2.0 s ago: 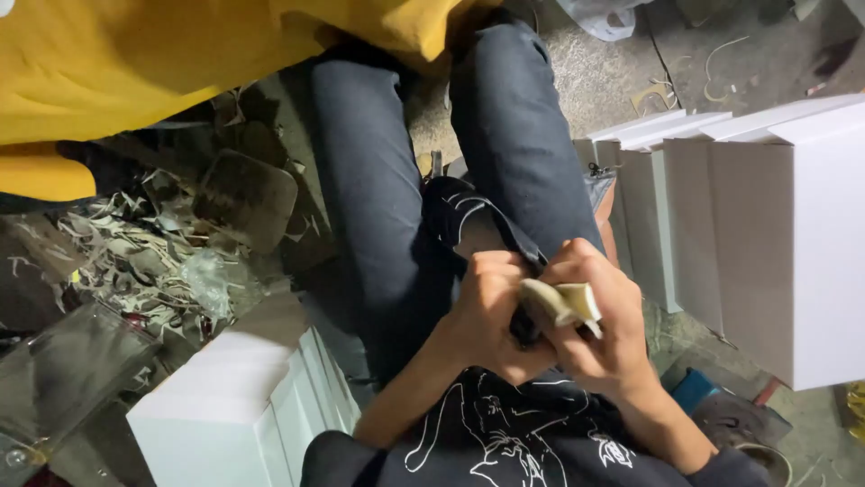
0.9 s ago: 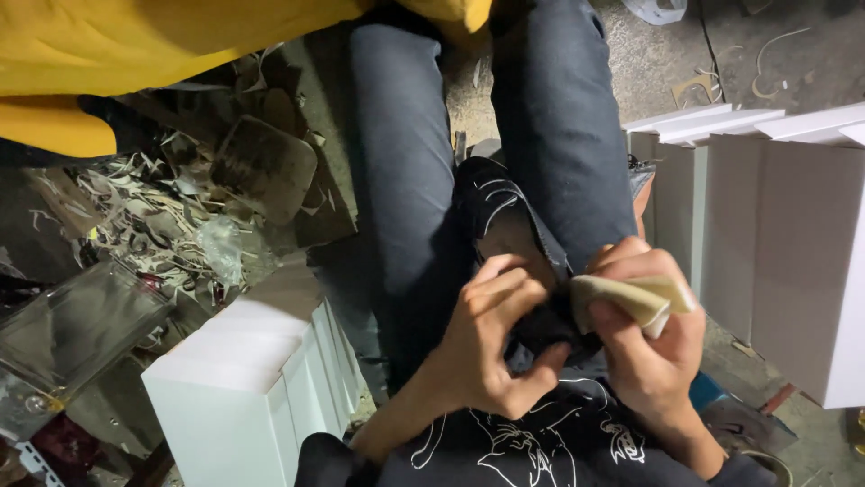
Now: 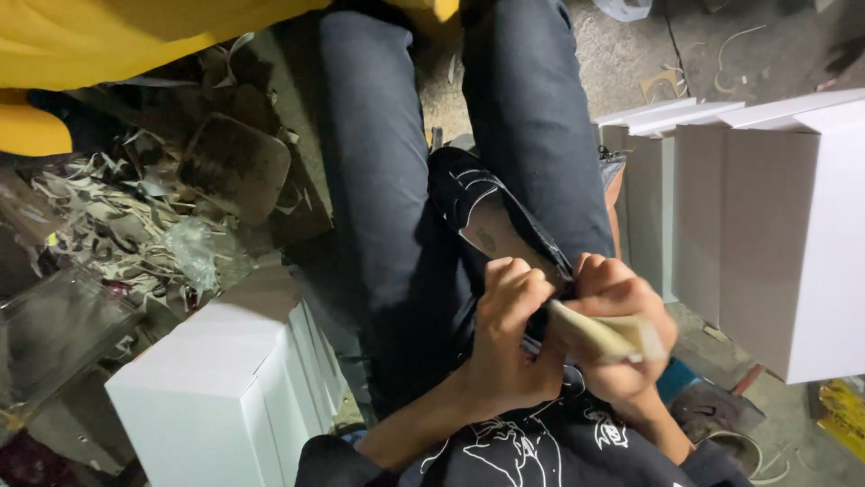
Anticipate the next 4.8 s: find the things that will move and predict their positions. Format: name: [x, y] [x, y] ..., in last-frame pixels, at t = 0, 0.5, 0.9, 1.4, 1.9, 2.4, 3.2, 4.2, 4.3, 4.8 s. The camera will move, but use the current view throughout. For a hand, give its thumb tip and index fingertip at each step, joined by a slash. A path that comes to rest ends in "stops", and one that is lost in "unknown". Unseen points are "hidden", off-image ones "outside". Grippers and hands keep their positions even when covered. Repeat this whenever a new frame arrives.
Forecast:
black leather shoe: [497, 227] [495, 230] [496, 231] [489, 224] [495, 234] [496, 236] [475, 242] [468, 230] [471, 229] [482, 242]
folded beige rubber piece: [605, 333] [603, 323] [634, 300] [577, 319] [577, 324] [649, 271] [606, 257] [535, 311] [517, 313] [638, 236]
left hand: [554, 317]/[549, 317] [547, 323]/[539, 318] [556, 312]/[543, 324] [539, 312]/[537, 320] [543, 324]/[534, 321] [545, 315]/[530, 320] [527, 337]/[480, 322] [474, 325]/[486, 322] [475, 318]/[489, 317] [480, 334]/[476, 321]
right hand: [571, 335]/[570, 309] [588, 338]/[585, 340] [596, 295]/[612, 299] [553, 295]/[573, 314] [541, 325]/[566, 324] [622, 275]/[632, 283] [573, 265]/[580, 261] [496, 313]/[511, 310] [491, 305]/[498, 300] [622, 243]/[617, 242]

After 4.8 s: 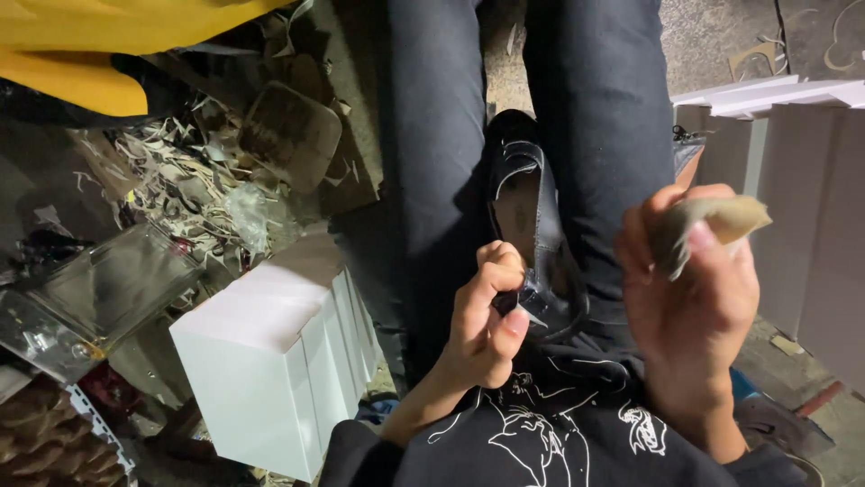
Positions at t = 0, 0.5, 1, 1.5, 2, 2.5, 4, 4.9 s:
black leather shoe: [530, 219] [519, 207] [531, 217] [530, 215] [537, 222] [527, 205] [496, 219] [487, 221]
folded beige rubber piece: [714, 222] [568, 299] [654, 256] [649, 252] [743, 245] [597, 292] [511, 283] [602, 208]
left hand: [520, 315]/[517, 302] [518, 310]/[527, 293] [524, 321]/[534, 308] [508, 317]/[527, 306] [554, 317]/[556, 298] [561, 297]/[565, 318] [423, 295]/[439, 315] [416, 300]/[410, 274]
right hand: [694, 229]/[686, 228] [549, 296]/[566, 287] [613, 261]/[626, 270] [619, 259]/[629, 257] [739, 244]/[725, 249] [576, 265]/[605, 258] [502, 272]/[500, 270] [579, 208]/[581, 201]

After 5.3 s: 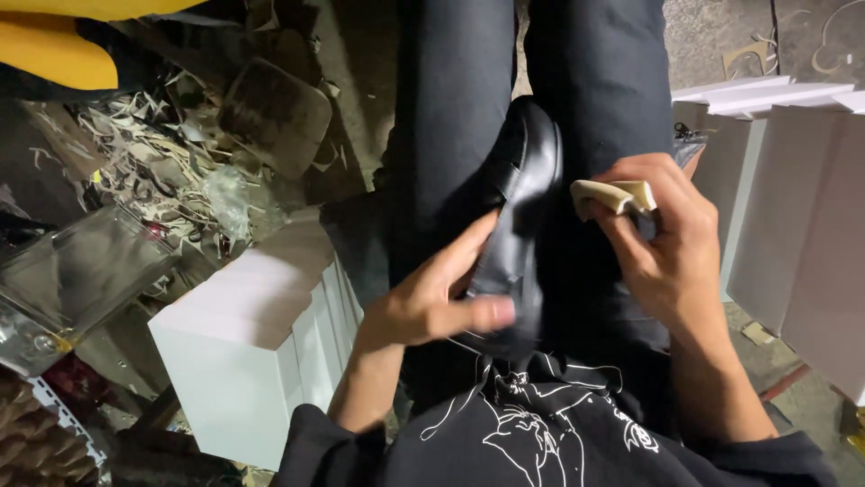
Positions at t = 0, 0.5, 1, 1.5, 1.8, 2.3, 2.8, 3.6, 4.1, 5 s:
black leather shoe: [514, 219] [526, 230] [531, 207] [524, 230] [532, 210] [530, 229] [560, 225] [564, 228] [575, 229] [563, 228]
folded beige rubber piece: [612, 198] [545, 203] [507, 318] [630, 167] [504, 341] [594, 295] [584, 348] [591, 326] [643, 356] [649, 284]
left hand: [509, 311]/[525, 210] [469, 217]/[532, 198] [449, 210]/[526, 190] [447, 213]/[509, 201] [447, 209]/[535, 202] [459, 233]/[548, 223] [493, 264]/[576, 223] [490, 275]/[578, 222] [485, 247]/[592, 230] [466, 221]/[565, 220]
right hand: [595, 196]/[599, 188] [557, 196]/[543, 185] [519, 306]/[514, 314] [611, 161]/[624, 155] [525, 331]/[496, 350] [585, 302]/[592, 296] [576, 338]/[582, 345] [583, 318]/[580, 314] [632, 358]/[614, 354] [625, 292]/[628, 279]

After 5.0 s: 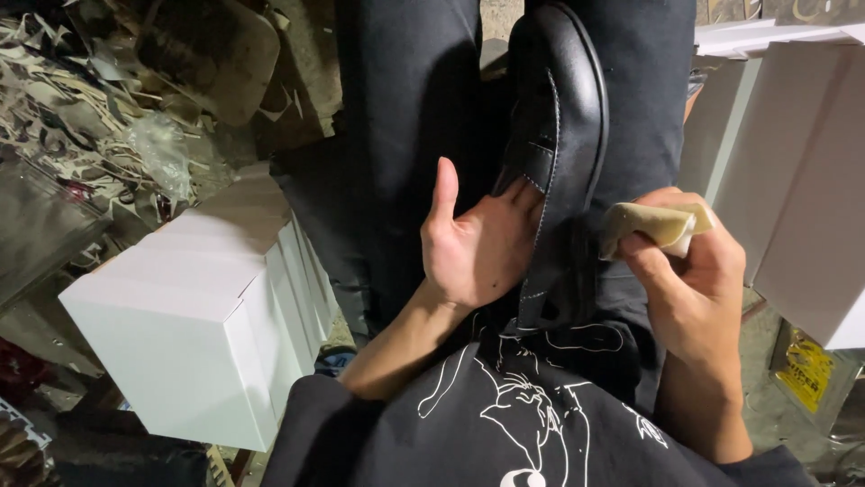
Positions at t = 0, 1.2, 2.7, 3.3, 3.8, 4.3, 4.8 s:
black leather shoe: [557, 165] [525, 151] [530, 187] [535, 194] [533, 200] [524, 192] [530, 209]
folded beige rubber piece: [654, 226] [547, 290] [586, 281] [532, 295] [583, 285] [521, 293] [639, 290]
left hand: [444, 159]/[559, 155] [524, 290]/[535, 281] [520, 277]/[537, 287] [519, 284]/[533, 288] [522, 296]/[531, 291] [500, 293]/[515, 287] [503, 309]/[517, 293]
right hand: [627, 235]/[630, 222] [529, 290]/[536, 274] [563, 272]/[572, 275] [521, 282]/[535, 286] [558, 284]/[574, 286] [514, 281]/[521, 292] [620, 295]/[618, 292]

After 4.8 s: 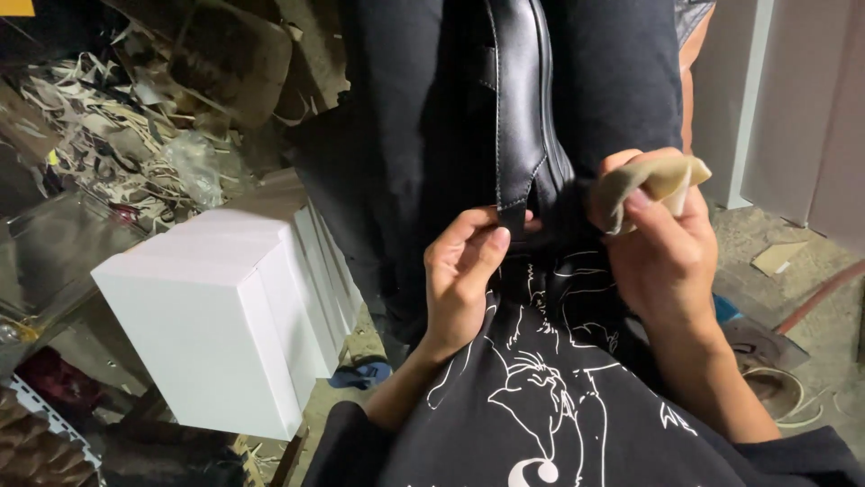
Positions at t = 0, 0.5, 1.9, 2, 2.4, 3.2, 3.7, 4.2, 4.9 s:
black leather shoe: [522, 119] [519, 115] [516, 118] [519, 117] [519, 121] [525, 123] [518, 77] [509, 58] outside
folded beige rubber piece: [649, 185] [547, 216] [530, 217] [524, 233] [525, 230] [614, 177] [557, 141] outside outside
left hand: [505, 231]/[520, 217] [505, 227]/[509, 242] [502, 234]/[509, 238] [502, 229]/[512, 229] [499, 225]/[510, 222] [502, 235]/[517, 229] [491, 118]/[544, 87] [524, 100]/[538, 70] [605, 18]/outside
right hand: [628, 194]/[626, 195] [527, 208]/[560, 227] [514, 215]/[521, 213] [516, 236]/[525, 230] [514, 229]/[518, 228] [593, 192]/[594, 180] [542, 143]/[536, 126] outside outside

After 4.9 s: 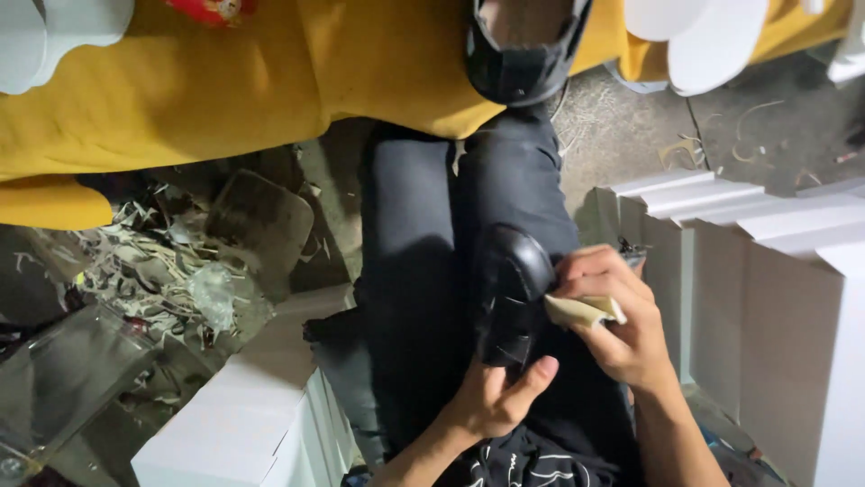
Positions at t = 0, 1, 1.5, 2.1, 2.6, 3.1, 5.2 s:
black leather shoe: [511, 298] [517, 293] [518, 290] [557, 286] [591, 279] [611, 267] hidden
folded beige rubber piece: [584, 310] [616, 169] [559, 280] [672, 248] [734, 243] [694, 309] hidden
left hand: [551, 362]/[538, 296] [575, 346]/[542, 303] [568, 357]/[567, 344] [597, 337]/[579, 313] [610, 359]/[621, 349] [649, 330]/[642, 324] unknown
right hand: [570, 314]/[561, 299] [597, 177]/[608, 160] [538, 276]/[550, 272] [655, 248]/[651, 236] [719, 244]/[717, 237] [680, 299]/[691, 284] [579, 136]/[590, 155]

